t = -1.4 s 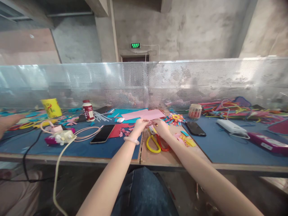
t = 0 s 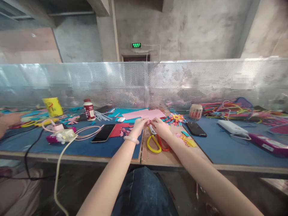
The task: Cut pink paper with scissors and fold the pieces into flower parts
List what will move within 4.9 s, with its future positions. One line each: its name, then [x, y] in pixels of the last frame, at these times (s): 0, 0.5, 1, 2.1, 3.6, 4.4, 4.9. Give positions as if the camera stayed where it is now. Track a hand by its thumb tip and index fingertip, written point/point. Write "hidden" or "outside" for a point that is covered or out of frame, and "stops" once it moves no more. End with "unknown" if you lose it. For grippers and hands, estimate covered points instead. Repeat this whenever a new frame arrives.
right hand: [153, 124]/[150, 124] [152, 123]/[150, 123] [152, 122]/[152, 124] [154, 121]/[152, 123] [153, 123]/[153, 125] [155, 121]/[156, 124] [152, 123]/[152, 123]

